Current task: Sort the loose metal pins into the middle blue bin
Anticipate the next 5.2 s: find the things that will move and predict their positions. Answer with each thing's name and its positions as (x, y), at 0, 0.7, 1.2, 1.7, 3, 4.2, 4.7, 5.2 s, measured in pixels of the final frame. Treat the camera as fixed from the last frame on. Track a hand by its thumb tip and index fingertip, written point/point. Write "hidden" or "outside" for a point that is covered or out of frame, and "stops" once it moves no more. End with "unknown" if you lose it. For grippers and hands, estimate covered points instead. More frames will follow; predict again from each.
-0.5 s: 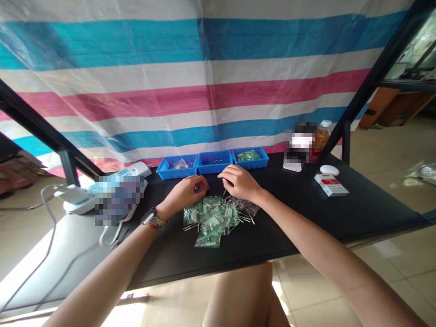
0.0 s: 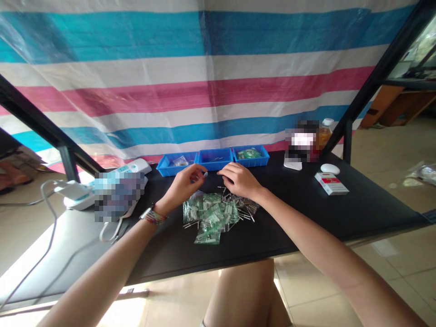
small clear bag of metal parts: (204, 175) (212, 172) (213, 178) (210, 168) (197, 161) (178, 162) stops
small green bag of parts: hidden hidden hidden hidden (213, 199) (213, 200) (212, 194) (208, 177)
left hand: (206, 179)/(207, 174) (206, 176)/(207, 163) (206, 177)/(212, 176) (208, 175)/(209, 171) (195, 164)/(195, 163) (213, 200)/(215, 196) (212, 188)/(212, 184) (203, 170)/(204, 171)
right hand: (224, 177)/(215, 177) (217, 174)/(214, 175) (216, 174)/(218, 182) (220, 174)/(214, 172) (223, 167)/(219, 164) (224, 171)/(221, 170) (222, 177)/(217, 176) (214, 179)/(209, 177)

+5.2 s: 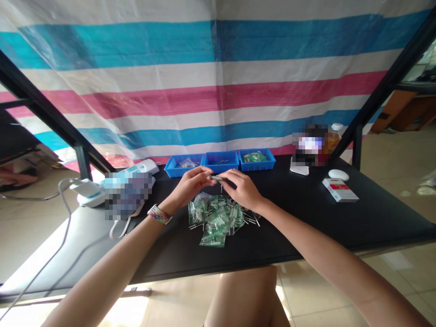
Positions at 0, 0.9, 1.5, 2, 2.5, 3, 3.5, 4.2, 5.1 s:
small green bag of parts: (215, 179) (215, 176) (260, 142) (254, 157) (254, 157) (254, 157) (254, 157) (254, 157) hidden
small green bag of parts: hidden hidden (218, 201) (219, 202) (215, 194) (213, 179) (223, 173) (220, 173) (255, 157)
left hand: (210, 173)/(211, 173) (213, 175)/(212, 166) (216, 181)/(217, 176) (219, 203)/(220, 198) (215, 190)/(216, 178) (210, 173)/(208, 173) (216, 183)/(221, 176) (215, 174)/(218, 169) (223, 198)/(224, 197)
right hand: (221, 182)/(215, 179) (228, 180)/(215, 170) (261, 148)/(259, 143) (256, 159)/(262, 158) (243, 166)/(239, 156) (221, 183)/(217, 180) (227, 171)/(225, 177) (231, 173)/(223, 168) (242, 168)/(236, 164)

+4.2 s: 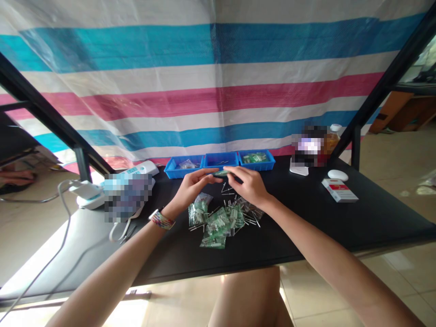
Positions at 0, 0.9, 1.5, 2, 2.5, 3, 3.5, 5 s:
small green bag of parts: (220, 174) (255, 158) (255, 158) (255, 158) (255, 158) (255, 158) hidden hidden
small green bag of parts: (219, 216) (219, 216) (218, 199) (222, 172) (216, 172) (211, 175) (249, 157) (255, 158)
small green bag of parts: hidden hidden hidden (234, 215) (234, 215) (234, 215) (234, 215) (216, 177)
left hand: (215, 175)/(218, 170) (223, 198)/(224, 198) (221, 188)/(214, 190) (211, 175)/(212, 170) (216, 180)/(216, 182) (215, 178)/(216, 187) (217, 182)/(219, 183) (214, 176)/(207, 173)
right hand: (231, 173)/(223, 168) (242, 168)/(236, 164) (232, 179)/(221, 172) (223, 175)/(221, 177) (227, 173)/(224, 181) (221, 187)/(207, 176) (253, 160)/(247, 153) (231, 178)/(218, 167)

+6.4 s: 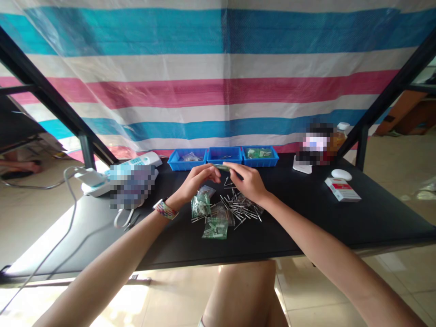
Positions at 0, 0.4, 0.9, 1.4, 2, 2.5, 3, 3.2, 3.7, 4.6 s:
small green bag of parts: (221, 168) (259, 153) (259, 153) (259, 153) (259, 153) (259, 153) hidden hidden hidden hidden
small green bag of parts: (200, 204) (200, 204) (206, 197) (212, 177) (224, 172) (218, 173) (251, 151) (256, 153) stops
small clear bag of metal parts: hidden hidden hidden hidden hidden hidden hidden hidden (250, 197) (240, 179)
left hand: (215, 168)/(220, 177) (212, 192)/(214, 189) (210, 192)/(207, 190) (212, 169)/(209, 166) (214, 173)/(223, 164) (219, 168)/(216, 176) (212, 165)/(218, 175) (211, 164)/(217, 175) (219, 177)/(221, 181) (228, 180)/(235, 164)
right hand: (232, 171)/(222, 163) (270, 150)/(267, 147) (265, 152)/(267, 145) (228, 179)/(215, 170) (228, 169)/(226, 164) (228, 181)/(213, 165) (254, 154)/(248, 143) (268, 151)/(263, 142) (255, 158)/(253, 147) (239, 177)/(242, 172)

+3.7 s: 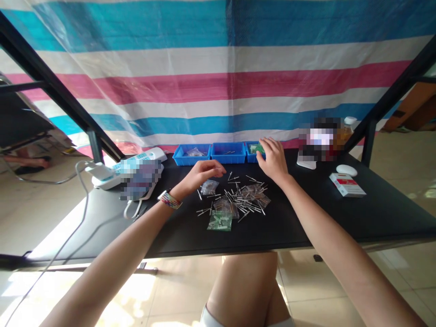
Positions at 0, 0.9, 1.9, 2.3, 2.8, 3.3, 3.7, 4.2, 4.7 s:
small clear bag of metal parts: (253, 190) (243, 172) (226, 168) (208, 149) (195, 151) stops
small clear bag of metal parts: hidden hidden hidden hidden hidden (223, 167) (222, 165) (221, 163) (220, 157)
left hand: (223, 170)/(225, 175) (231, 174)/(238, 158) (216, 171)/(224, 163) (208, 156)/(208, 151) (194, 152)/(192, 142) (214, 172)/(224, 164) (218, 168)/(221, 166) (217, 167)/(221, 160) (214, 166)/(218, 163)
right hand: (258, 153)/(256, 142) (243, 171)/(246, 166) (226, 169)/(226, 170) (226, 176)/(221, 177) (217, 197)/(211, 195) (230, 171)/(225, 170) (230, 172)/(224, 161) (228, 169)/(226, 172) (224, 175)/(222, 179)

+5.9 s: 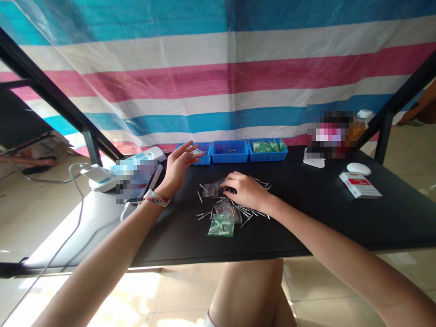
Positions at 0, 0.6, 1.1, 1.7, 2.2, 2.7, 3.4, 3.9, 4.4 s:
small clear bag of metal parts: (221, 185) (226, 171) (224, 169) (225, 167) (197, 154) (194, 151) stops
small clear bag of metal parts: (211, 190) (211, 190) (211, 190) (211, 190) (211, 190) (214, 183) (230, 164) (227, 170) (226, 169)
left hand: (194, 152)/(194, 143) (219, 173)/(226, 162) (221, 169)/(221, 168) (217, 170)/(223, 158) (199, 154)/(201, 150) (193, 151)/(190, 148) (200, 158)/(201, 150) (219, 174)/(225, 167) (223, 171)/(223, 177)
right hand: (225, 192)/(221, 190) (232, 166)/(231, 159) (233, 174)/(222, 162) (231, 165)/(231, 169) (219, 196)/(211, 195) (220, 193)/(216, 190) (234, 165)/(237, 165) (229, 168)/(233, 173) (232, 173)/(223, 166)

